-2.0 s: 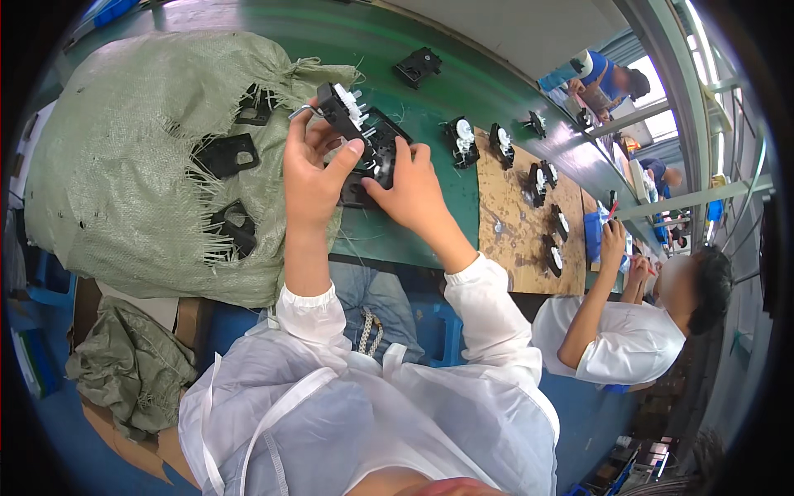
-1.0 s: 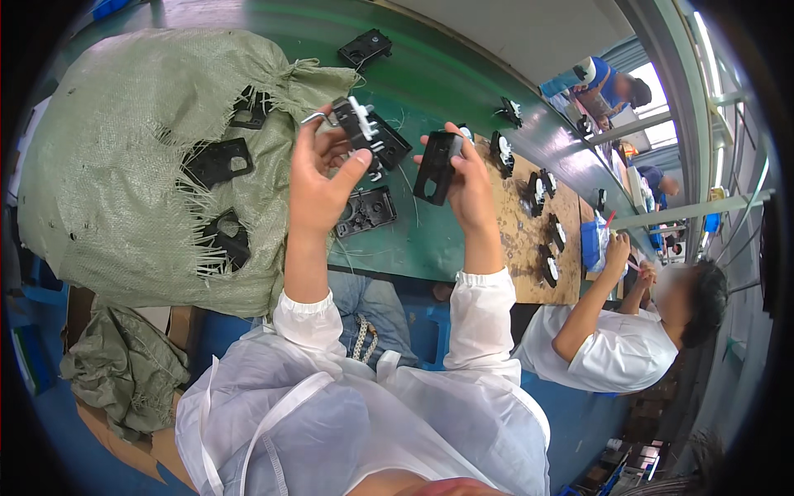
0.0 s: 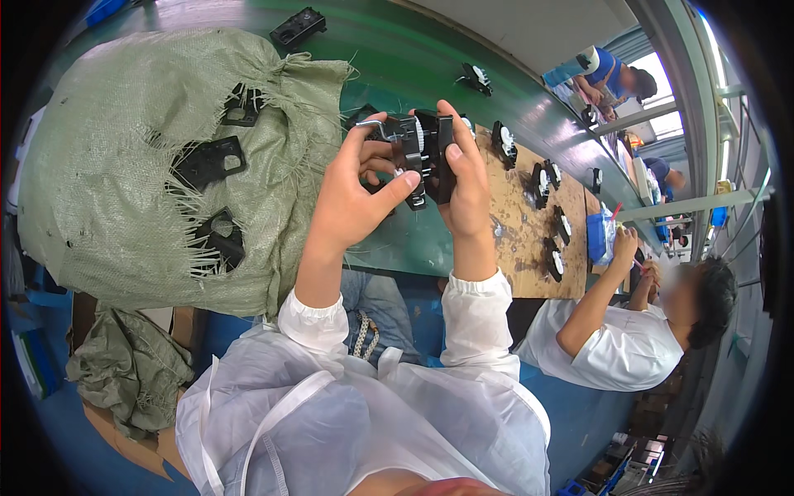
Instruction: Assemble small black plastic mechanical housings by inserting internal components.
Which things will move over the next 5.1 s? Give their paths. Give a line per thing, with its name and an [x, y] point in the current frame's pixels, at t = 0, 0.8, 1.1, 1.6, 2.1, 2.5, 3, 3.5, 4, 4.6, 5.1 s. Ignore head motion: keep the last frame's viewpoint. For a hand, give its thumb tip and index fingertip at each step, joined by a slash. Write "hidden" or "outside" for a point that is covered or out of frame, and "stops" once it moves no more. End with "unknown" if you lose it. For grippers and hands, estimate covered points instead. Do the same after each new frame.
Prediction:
black housing with white gears: [406, 151] [417, 153] [402, 158] [397, 152] [421, 40] [377, 34] stops
black plastic cover: [438, 156] [441, 157] [424, 160] [411, 149] [421, 40] [377, 34] stops
black housing with white gears: [476, 79] [476, 79] [476, 79] [476, 79] [476, 79] [476, 79] [318, 36] [329, 113] [297, 125] [408, 156] [421, 165]
black plastic cover: [361, 119] [361, 119] [361, 119] [361, 119] [361, 119] [361, 119] [361, 119] [361, 119] [387, 131] [456, 150] [448, 158]
right hand: [449, 150]/[438, 108] [450, 149]/[436, 110] [451, 148]/[438, 111] [456, 125]/[437, 113] [462, 47]/[453, 41] [381, 36]/outside [355, 62]/[332, 14] [371, 135]/[352, 63] [397, 155]/[402, 95] [469, 146]/[479, 95] [465, 140]/[449, 106]

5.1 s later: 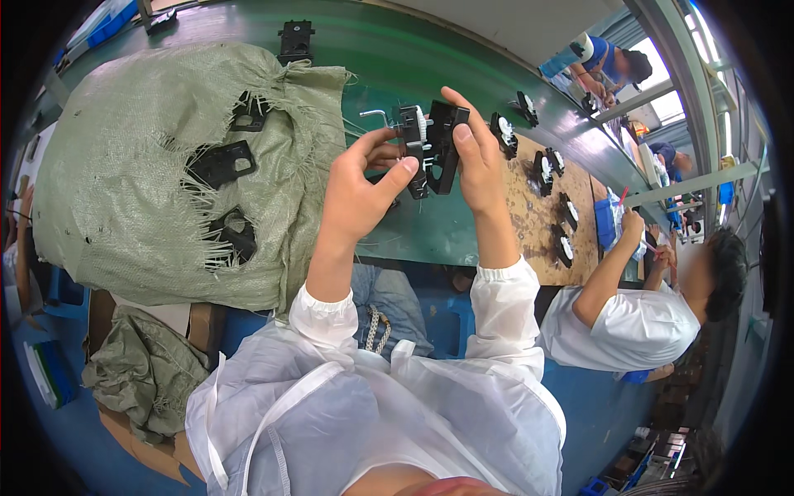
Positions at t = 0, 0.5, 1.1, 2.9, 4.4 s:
black housing with white gears: [413, 149] [417, 150] [417, 154] hidden [394, 69]
black plastic cover: [444, 146] [443, 150] [436, 156] hidden [394, 65]
black housing with white gears: [526, 108] [526, 108] [526, 108] [392, 48] [351, 136]
black plastic cover: [377, 196] [377, 196] [377, 196] [377, 196] [415, 172]
left hand: [409, 166]/[397, 137] [414, 170]/[400, 142] [417, 175]/[405, 148] [359, 150]/[356, 133] [359, 158]/[362, 138]
right hand: [458, 127]/[441, 98] [454, 128]/[436, 100] [445, 127]/[422, 109] [406, 73]/[406, 31] [424, 186]/[447, 123]

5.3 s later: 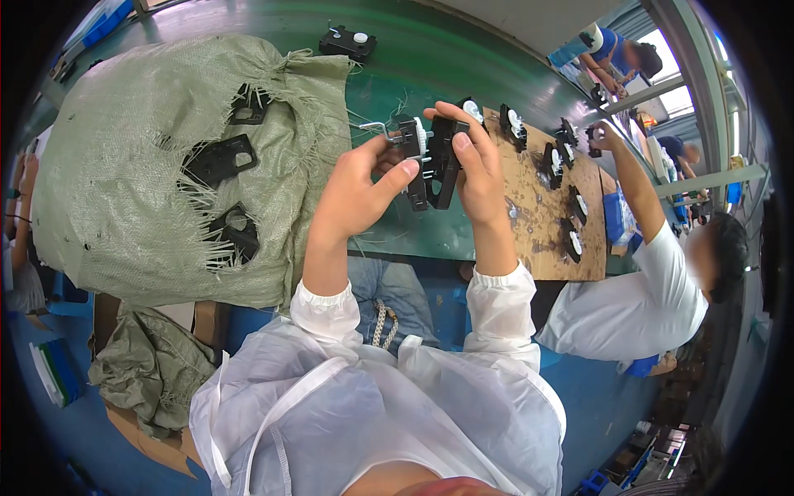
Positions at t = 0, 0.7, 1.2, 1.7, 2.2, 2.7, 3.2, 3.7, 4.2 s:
black housing with white gears: [413, 159] [418, 160] [419, 157] [420, 156] [422, 157] [426, 162] [419, 160] [394, 144] [348, 133]
black plastic cover: [445, 161] [444, 161] [445, 160] [445, 159] [446, 159] [447, 160] [438, 157] [407, 142] [360, 117]
left hand: [407, 168]/[411, 153] [415, 168]/[414, 153] [415, 162]/[413, 150] [414, 163]/[413, 151] [418, 168]/[414, 156] [424, 173]/[417, 161] [418, 168]/[412, 159] [406, 150]/[403, 129] [370, 158]/[367, 117]
right hand: [454, 139]/[437, 109] [455, 132]/[431, 108] [458, 130]/[431, 108] [458, 128]/[431, 108] [456, 127]/[430, 107] [454, 129]/[424, 109] [446, 125]/[416, 110] [416, 116]/[405, 93] [390, 63]/[368, 21]

